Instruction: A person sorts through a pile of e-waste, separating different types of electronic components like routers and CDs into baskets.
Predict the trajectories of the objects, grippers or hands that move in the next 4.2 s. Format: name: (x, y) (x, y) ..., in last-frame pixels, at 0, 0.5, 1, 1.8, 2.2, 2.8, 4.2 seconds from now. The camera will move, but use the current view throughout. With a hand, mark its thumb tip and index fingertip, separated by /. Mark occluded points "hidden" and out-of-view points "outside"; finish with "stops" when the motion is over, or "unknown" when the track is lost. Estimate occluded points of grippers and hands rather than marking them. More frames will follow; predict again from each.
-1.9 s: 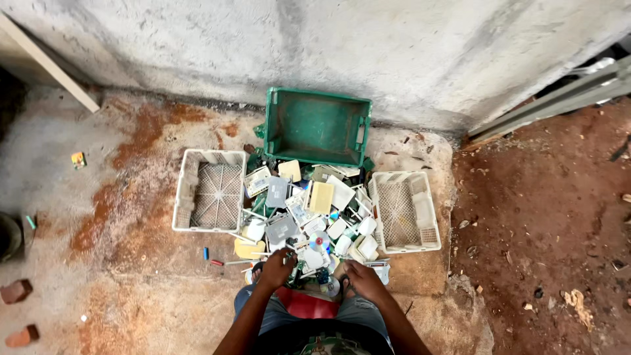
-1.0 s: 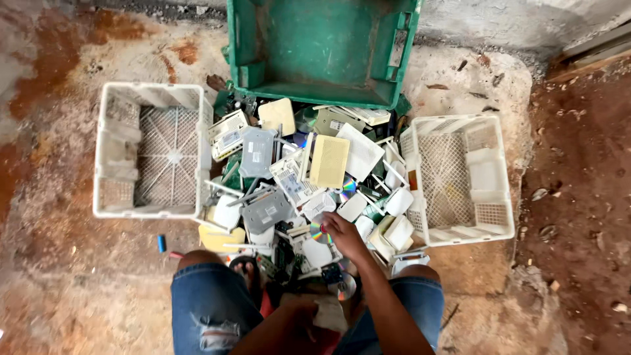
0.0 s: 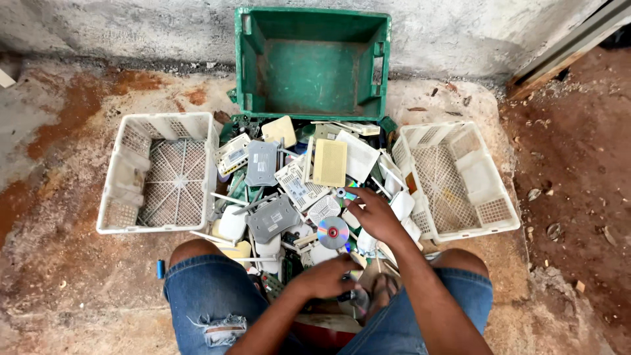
yellowed beige router: (329, 163) (329, 163) (329, 163) (325, 169) (327, 183) (450, 164) (371, 129)
left hand: (362, 285)/(362, 269) (322, 232)/(321, 217) (309, 195)/(306, 188) (318, 181)/(311, 164) (311, 196)/(316, 181) (309, 209)/(304, 194) (334, 116)/(350, 125)
right hand: (348, 201)/(344, 189) (364, 188)/(362, 180) (332, 201)/(346, 195) (336, 185)/(339, 179) (336, 189)/(332, 160) (467, 152)/(482, 135) (402, 131)/(401, 143)

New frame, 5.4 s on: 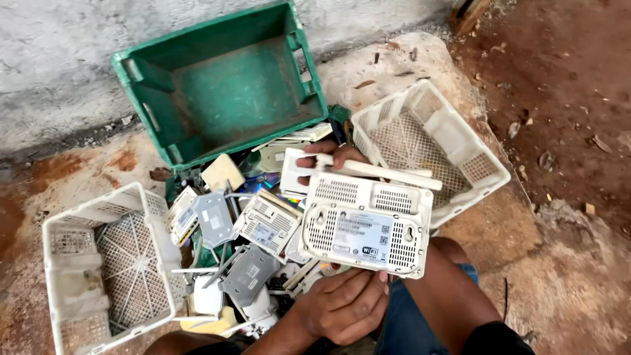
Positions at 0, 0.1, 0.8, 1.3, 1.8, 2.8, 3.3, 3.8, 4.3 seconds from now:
yellowed beige router: (367, 223) (368, 228) (362, 230) (310, 182) (387, 134) (475, 172) (469, 181) (468, 183) (472, 187)
left hand: (389, 292)/(388, 291) (393, 296)/(393, 293) (390, 294)/(392, 290) (298, 220)/(275, 201) (295, 209)/(277, 185) (269, 293)/(270, 279) (282, 282)/(284, 273) (284, 280)/(285, 271) (271, 254)/(264, 246)
right hand: (347, 176)/(338, 172) (343, 172)/(334, 168) (327, 184)/(310, 167) (359, 168)/(360, 120) (407, 138)/(421, 90) (483, 167)/(493, 155) (477, 178)/(488, 164) (486, 188)/(490, 168) (428, 165)/(430, 150)

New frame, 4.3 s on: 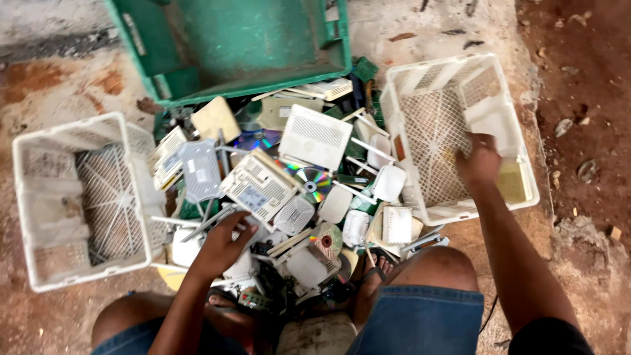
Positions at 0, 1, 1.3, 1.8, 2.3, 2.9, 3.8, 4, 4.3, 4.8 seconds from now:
white Huawei router: (258, 187) (248, 188) (259, 196) (242, 210) (261, 166) (272, 198) (254, 166) (249, 163) (196, 203) (205, 215)
left hand: (255, 225)/(250, 213) (217, 196)/(214, 193) (248, 220)/(243, 189) (219, 219)/(221, 187) (237, 224)/(232, 191) (241, 227)/(234, 200) (236, 213)/(225, 195) (232, 209)/(206, 176) (179, 226)/(215, 172) (169, 211)/(242, 195)
right hand: (455, 151)/(463, 134) (268, 202)/(275, 174) (271, 230)/(259, 217) (276, 222)/(278, 179) (297, 190)/(299, 164) (314, 175)/(314, 143) (292, 185)/(296, 149) (282, 189)/(293, 152) (218, 292)/(213, 235) (254, 221)/(268, 171)

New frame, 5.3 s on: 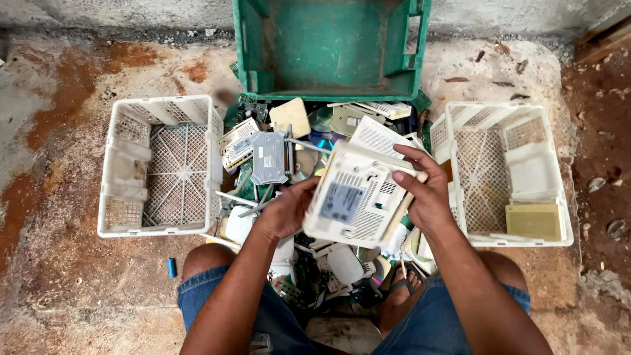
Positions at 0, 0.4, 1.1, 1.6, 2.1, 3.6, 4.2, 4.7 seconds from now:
white Huawei router: (359, 197) (352, 178) (349, 149) (349, 152) (349, 150) (408, 157) (560, 195) (530, 207)
left hand: (291, 198)/(326, 183) (328, 198)/(328, 174) (319, 185)/(326, 170) (325, 193)/(329, 175) (320, 188)/(330, 178) (335, 208)/(316, 164) (325, 241)/(324, 217) (306, 250)/(301, 229)
right hand: (392, 174)/(399, 145) (407, 160)/(407, 131) (400, 154)/(398, 133) (403, 156)/(403, 131) (401, 154)/(398, 133) (449, 158)/(460, 134) (586, 213)/(603, 207) (541, 219)/(554, 218)

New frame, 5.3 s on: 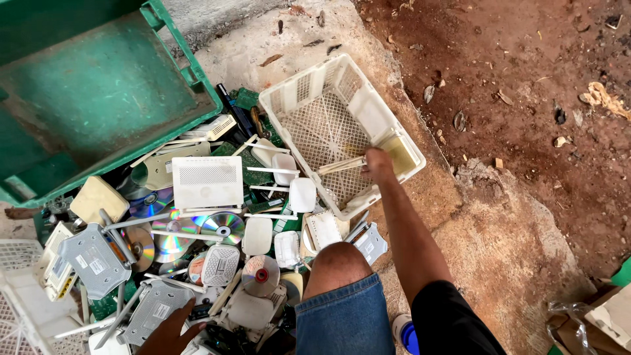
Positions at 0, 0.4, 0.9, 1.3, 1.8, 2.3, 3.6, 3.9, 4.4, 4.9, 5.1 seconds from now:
white Huawei router: (343, 166) (380, 156) (343, 160) (345, 159) (384, 147) (389, 152) (359, 174) stops
small white two-antenna router with exposed circuit board: (220, 265) (220, 265) (220, 265) (220, 265) (220, 265) (220, 265) (220, 265) (220, 265) (222, 247) (172, 273) (165, 297)
left hand: (204, 321)/(195, 296) (206, 323)/(197, 297) (204, 332)/(196, 307) (205, 333)/(197, 307) (211, 325)/(202, 294) (209, 321)/(200, 291) (179, 292)/(171, 273) (144, 304)/(140, 284) (140, 301)/(132, 284) (127, 298)/(113, 275) (130, 300)/(124, 269)
right hand: (367, 152)/(361, 156) (387, 150)/(392, 153) (319, 179)/(342, 157) (323, 181)/(344, 151) (399, 149)/(402, 130) (413, 158)/(410, 139) (305, 188)/(305, 168) (243, 237)/(226, 226) (223, 274)/(212, 260) (194, 250)/(167, 231) (193, 266)/(171, 234)

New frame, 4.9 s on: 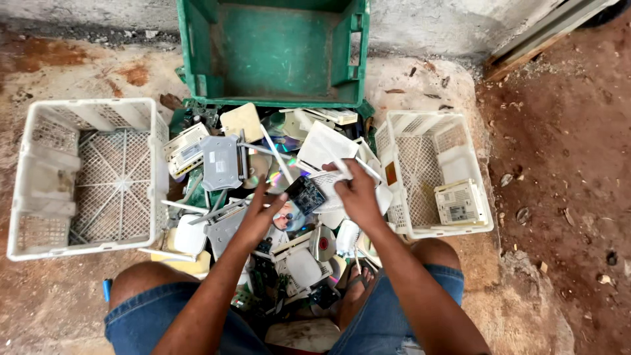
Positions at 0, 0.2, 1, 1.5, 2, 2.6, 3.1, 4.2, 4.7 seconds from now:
small white two-antenna router with exposed circuit board: (318, 193) (311, 206) (285, 208) (287, 205) (286, 210) (296, 208) stops
left hand: (283, 193)/(263, 175) (282, 196)/(280, 175) (256, 177)/(260, 174) (260, 180)/(264, 175) (265, 179)/(273, 172) (264, 180)/(271, 169) (272, 184)/(277, 172) (275, 186)/(276, 171) (278, 186)/(279, 173)
right hand: (336, 187)/(329, 164) (342, 195)/(338, 166) (297, 205)/(314, 164) (286, 221)/(288, 185) (291, 212)/(284, 194) (304, 198)/(297, 188) (311, 192)/(306, 183) (300, 196)/(300, 185) (304, 195)/(303, 186)

